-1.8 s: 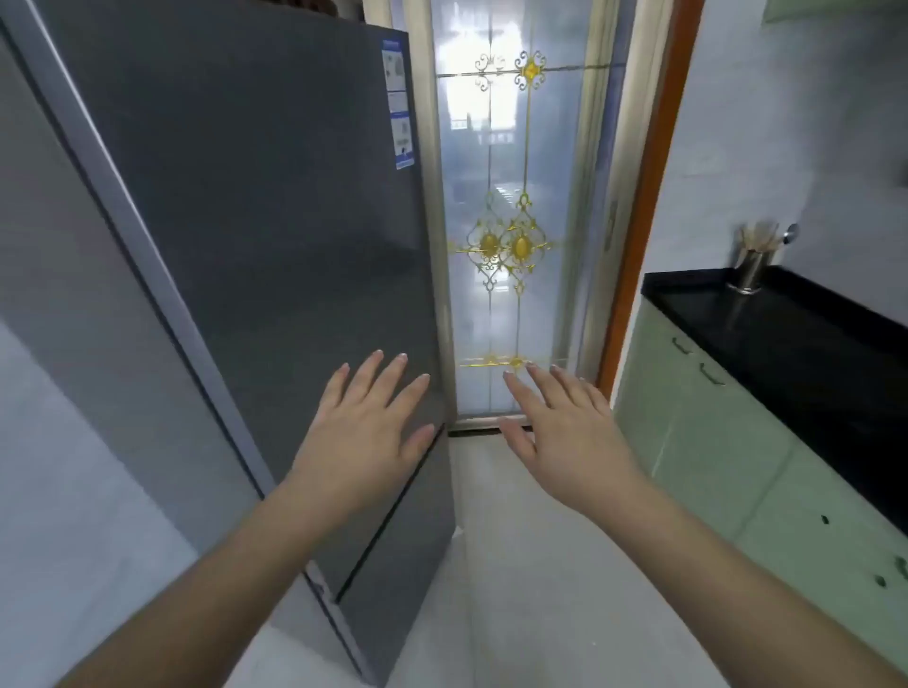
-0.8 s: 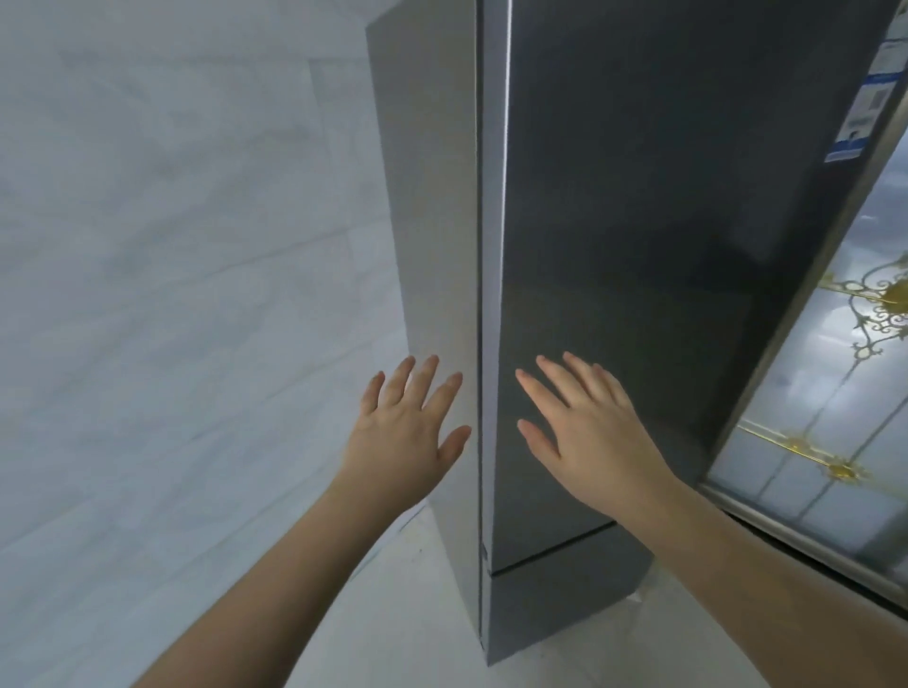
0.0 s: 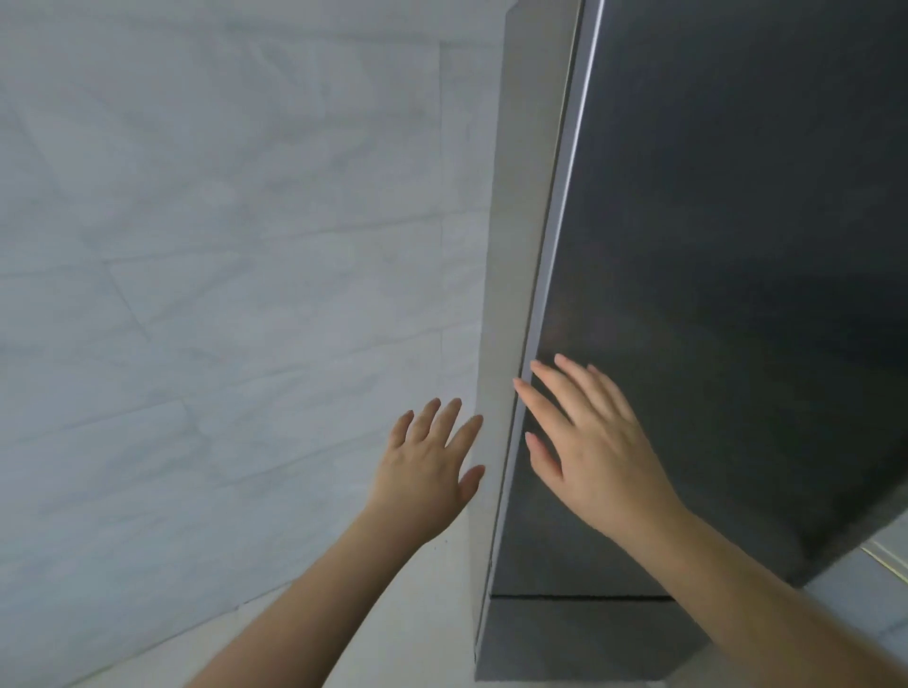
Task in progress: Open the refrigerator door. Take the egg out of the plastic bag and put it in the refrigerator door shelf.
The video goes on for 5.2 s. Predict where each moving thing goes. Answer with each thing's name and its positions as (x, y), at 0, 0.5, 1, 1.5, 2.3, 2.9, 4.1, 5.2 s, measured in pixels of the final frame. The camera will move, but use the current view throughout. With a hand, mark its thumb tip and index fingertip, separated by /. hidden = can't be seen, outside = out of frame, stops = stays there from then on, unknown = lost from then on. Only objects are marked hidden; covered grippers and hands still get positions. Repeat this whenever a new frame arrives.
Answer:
dark gray upper refrigerator door: (717, 284) (717, 284) (740, 248) (771, 264) outside outside outside outside
left hand: (481, 459)/(475, 407) (530, 445)/(501, 390) (564, 396)/(518, 374) (561, 398)/(522, 400) (743, 665)/(689, 626) outside/(789, 637) outside outside
right hand: (532, 431)/(523, 383) (571, 337)/(528, 287) (569, 340)/(555, 263) (570, 343)/(551, 262) (836, 613)/(803, 531) outside outside outside

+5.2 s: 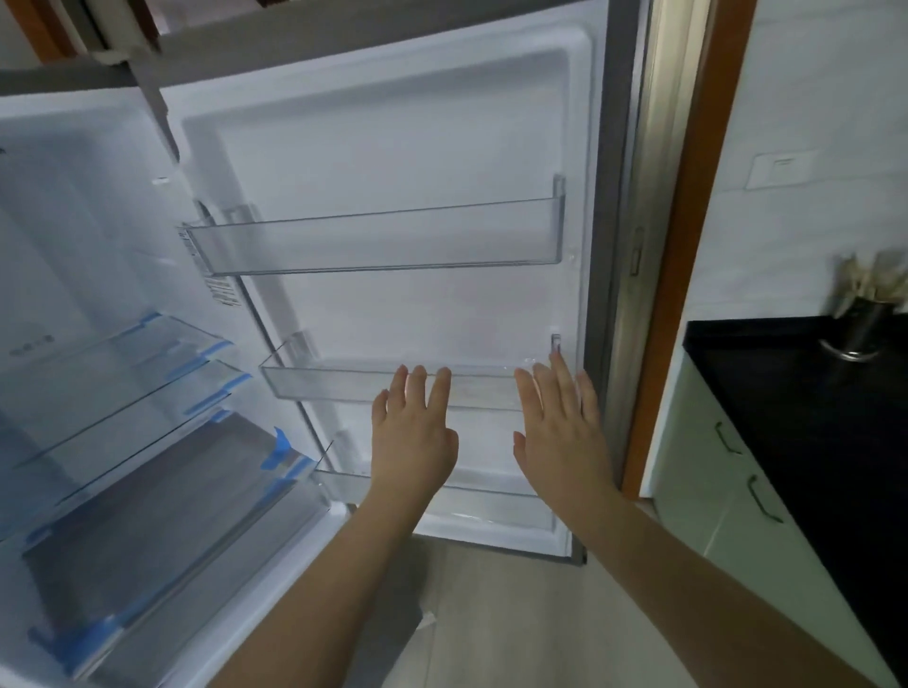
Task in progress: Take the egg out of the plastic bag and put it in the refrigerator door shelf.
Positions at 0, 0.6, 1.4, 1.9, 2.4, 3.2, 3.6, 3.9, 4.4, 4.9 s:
left hand: (433, 431)/(438, 374) (372, 412)/(382, 360) (403, 401)/(395, 369) (605, 618)/(629, 535) unknown
right hand: (510, 438)/(526, 375) (472, 418)/(477, 353) (460, 422)/(484, 377) outside/(744, 631) unknown

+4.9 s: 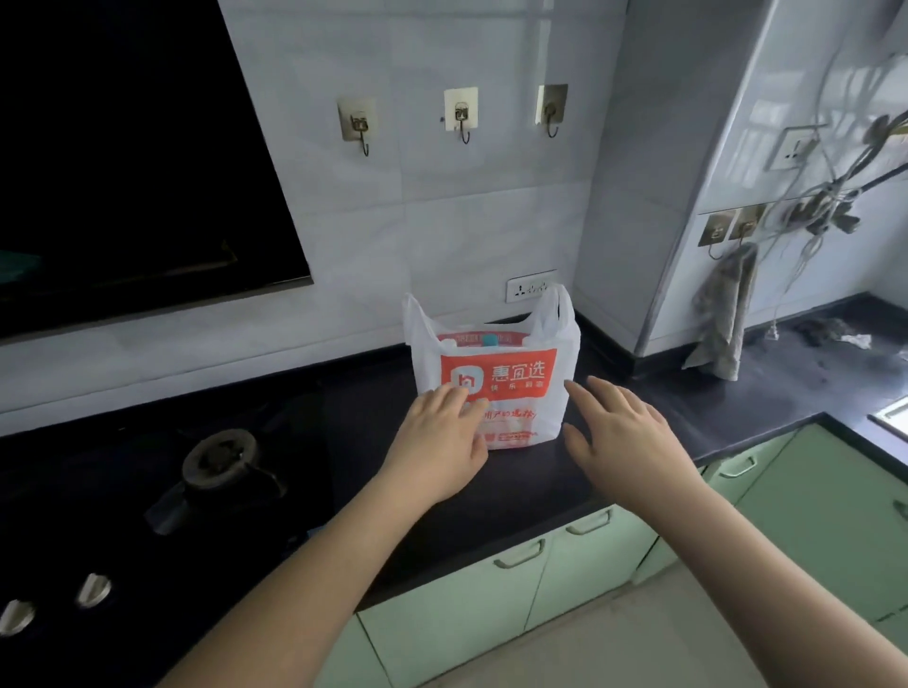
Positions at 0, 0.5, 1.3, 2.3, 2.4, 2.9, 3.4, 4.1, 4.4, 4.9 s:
white plastic bag with red print: (497, 380) (497, 380) (492, 387) (497, 432) (497, 435) (494, 443) (490, 438) (496, 444) stops
left hand: (487, 431)/(486, 390) (483, 375)/(477, 346) (455, 336)/(459, 320) (464, 413)/(429, 358) (462, 418)/(426, 362) (449, 428)/(420, 382) (423, 433)/(401, 384) (446, 458)/(449, 441) (459, 458)/(459, 446) (473, 459)/(472, 452)
right hand: (563, 420)/(568, 374) (533, 377)/(537, 346) (520, 342)/(518, 308) (531, 404)/(540, 346) (529, 407)/(539, 348) (524, 412)/(526, 363) (523, 412)/(523, 370) (549, 436)/(548, 411) (524, 458)/(517, 434) (529, 463)/(530, 456)

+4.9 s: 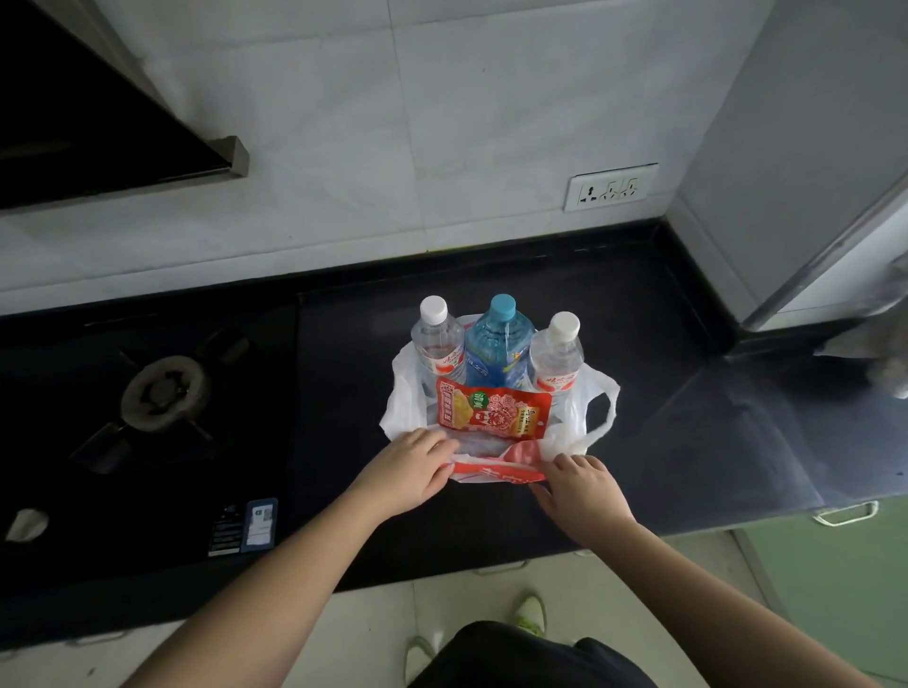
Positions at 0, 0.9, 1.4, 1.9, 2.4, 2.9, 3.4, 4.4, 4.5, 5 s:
white plastic bag with red print: (494, 440) (487, 434) (484, 426) (494, 419) stops
light brown egg: hidden (471, 412) (471, 412) (479, 414) (478, 412) (467, 420) (382, 464) outside outside outside
light brown egg: hidden (511, 414) (511, 414) (514, 418) (516, 421) (519, 425) (516, 448) (265, 619) (268, 626) outside
red food packet: (494, 410) (483, 452) (488, 463) stops
left hand: (451, 463)/(457, 445) (465, 449)/(457, 438) (466, 446)/(467, 430) (472, 432)/(479, 391) (468, 421)/(479, 395) (470, 434)/(472, 402) (398, 468)/(387, 438) (105, 684)/(138, 617) outside/(121, 643) outside
right hand: (529, 479)/(537, 461) (520, 463)/(501, 433) (508, 456)/(505, 433) (506, 432)/(495, 404) (514, 450)/(507, 431) (512, 460)/(502, 427) (508, 455)/(509, 426) (283, 593)/(259, 564) (281, 600)/(258, 570) outside

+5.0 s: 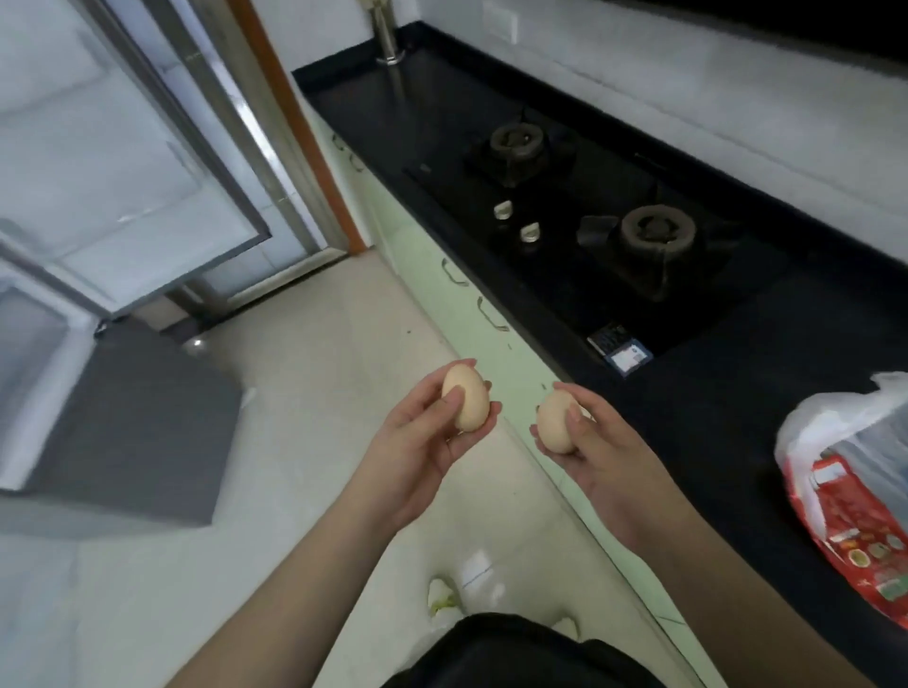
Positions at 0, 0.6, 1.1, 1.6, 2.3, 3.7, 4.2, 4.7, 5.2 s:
light brown egg: (465, 397) outside outside outside outside outside outside outside outside
light brown egg: (559, 421) (120, 519) outside (41, 330) outside outside outside outside outside
left hand: (463, 391)/(477, 367) outside outside outside outside outside outside outside outside
right hand: (567, 408)/(549, 390) (119, 501)/(122, 488) outside (37, 312)/(37, 318) outside outside outside outside outside

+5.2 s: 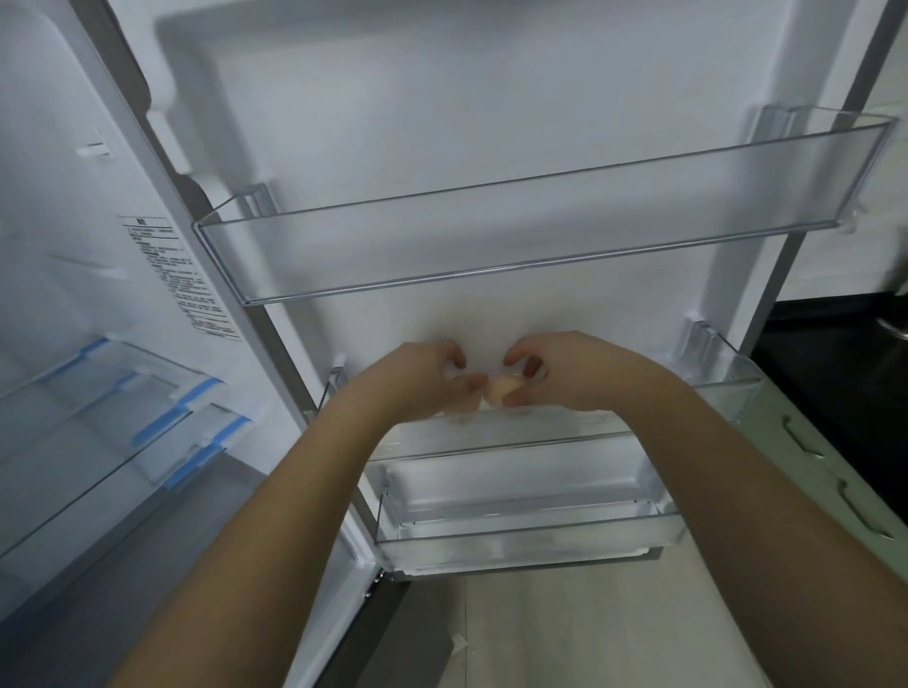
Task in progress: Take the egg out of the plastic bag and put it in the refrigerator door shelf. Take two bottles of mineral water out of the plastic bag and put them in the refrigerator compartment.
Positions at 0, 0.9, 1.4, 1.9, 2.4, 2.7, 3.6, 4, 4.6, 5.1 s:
left hand: (487, 373)/(463, 366) (413, 449)/(381, 401) (279, 591)/(265, 505) outside unknown
right hand: (497, 399)/(501, 361) (512, 421)/(515, 388) (437, 584)/(461, 483) outside unknown

